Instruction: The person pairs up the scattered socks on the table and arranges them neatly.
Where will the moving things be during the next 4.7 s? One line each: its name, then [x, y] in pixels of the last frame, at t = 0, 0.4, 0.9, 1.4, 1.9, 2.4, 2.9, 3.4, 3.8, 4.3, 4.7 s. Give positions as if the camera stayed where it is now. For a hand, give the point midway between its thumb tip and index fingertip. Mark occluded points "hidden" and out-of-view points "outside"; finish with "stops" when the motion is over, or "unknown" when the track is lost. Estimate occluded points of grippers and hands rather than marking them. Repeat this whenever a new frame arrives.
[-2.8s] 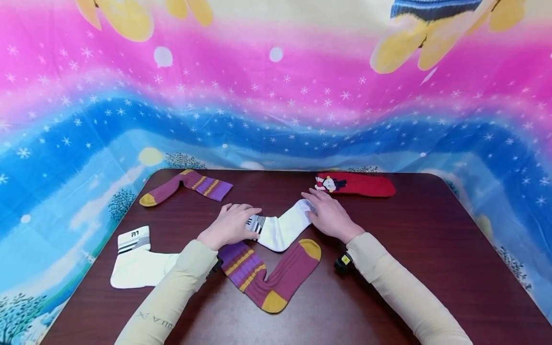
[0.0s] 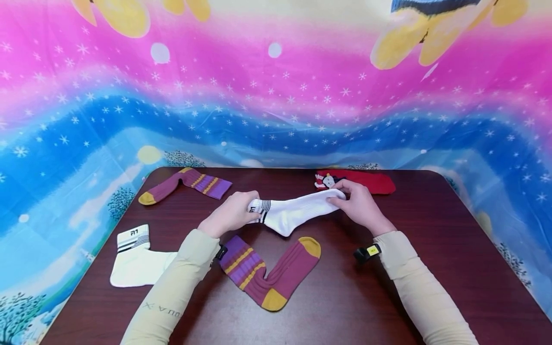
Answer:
white sock with black stripes: [292, 214] [295, 210] [299, 206] [305, 200] [313, 195] [323, 192] [334, 192] [347, 193] [354, 198] [361, 207] [365, 213]
left hand: [262, 212] [264, 207] [268, 200] [274, 191] [277, 190] [283, 186] [295, 188] [307, 188] [315, 189] [323, 196] [327, 202]
right hand: [332, 196] [336, 194] [338, 192] [345, 186] [354, 182] [363, 177] [376, 176] [390, 176] [399, 179] [407, 187] [407, 194]

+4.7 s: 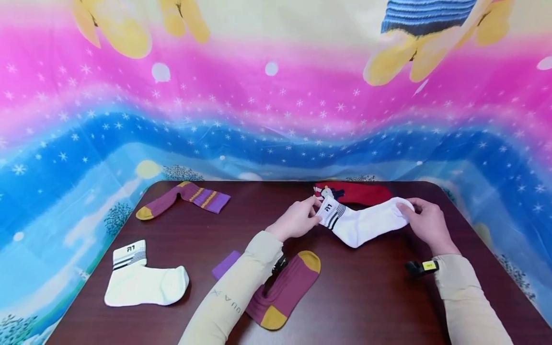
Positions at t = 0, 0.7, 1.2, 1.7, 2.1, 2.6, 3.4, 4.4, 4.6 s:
white sock with black stripes: [363, 224] [360, 228] [357, 226] [355, 225] [355, 225] stops
left hand: [325, 213] [324, 218] [316, 220] [312, 222] [312, 214] [316, 205] [314, 190] [299, 189] [296, 190]
right hand: [405, 204] [406, 208] [402, 213] [402, 214] [398, 213] [404, 198] [388, 182] unknown

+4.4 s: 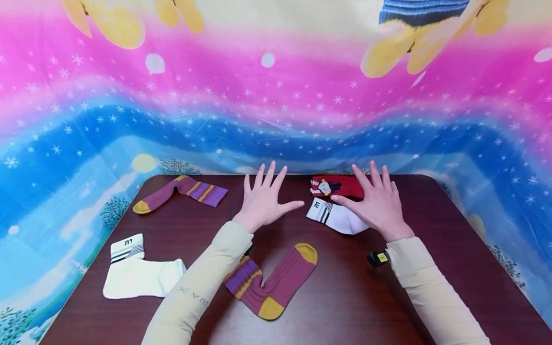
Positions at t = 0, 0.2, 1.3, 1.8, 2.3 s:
left hand: [297, 183] [293, 184] [265, 188] [246, 186] [229, 185]

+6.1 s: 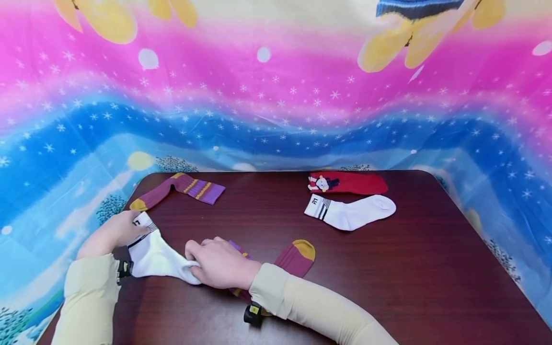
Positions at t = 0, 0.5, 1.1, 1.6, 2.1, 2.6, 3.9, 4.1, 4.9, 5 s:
white sock with black stripes: [159, 259] [166, 239] [179, 220] [196, 208] [214, 200] [232, 192] [267, 179] [273, 178] [291, 173] [293, 172]
right hand: [193, 266] [202, 254] [216, 238] [237, 211] [262, 195] [278, 183] [319, 160] [326, 158] [346, 151] [348, 150]

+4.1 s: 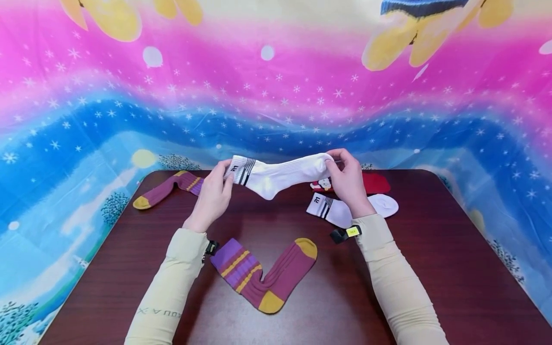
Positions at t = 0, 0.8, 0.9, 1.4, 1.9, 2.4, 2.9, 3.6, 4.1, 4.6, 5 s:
white sock with black stripes: [276, 176] [294, 171] [296, 170] [314, 169] [333, 170] [350, 175] [360, 187] [360, 204] [356, 210] stops
left hand: [236, 167] [252, 160] [254, 159] [271, 159] [290, 164] [306, 170] [319, 184] [323, 196] [320, 200] [314, 202] [313, 202]
right hand: [329, 157] [349, 150] [352, 148] [368, 143] [386, 140] [402, 145] [408, 157] [405, 178] [399, 188] [399, 197] [397, 200]

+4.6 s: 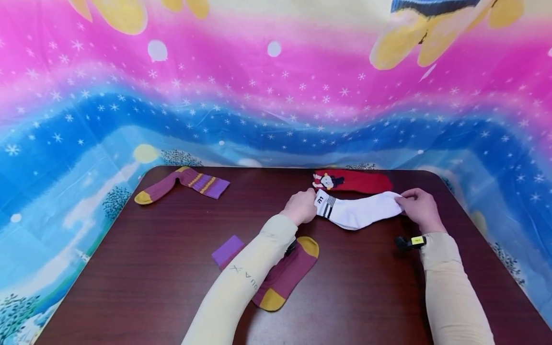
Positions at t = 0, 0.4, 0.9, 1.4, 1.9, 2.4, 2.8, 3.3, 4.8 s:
left hand: [317, 201] [315, 201] [315, 206] [318, 189] [319, 175] [315, 169] [308, 164] [299, 168] [269, 177]
right hand: [402, 197] [399, 201] [399, 200] [402, 186] [392, 172] [379, 164] [366, 165] [350, 168] [330, 178]

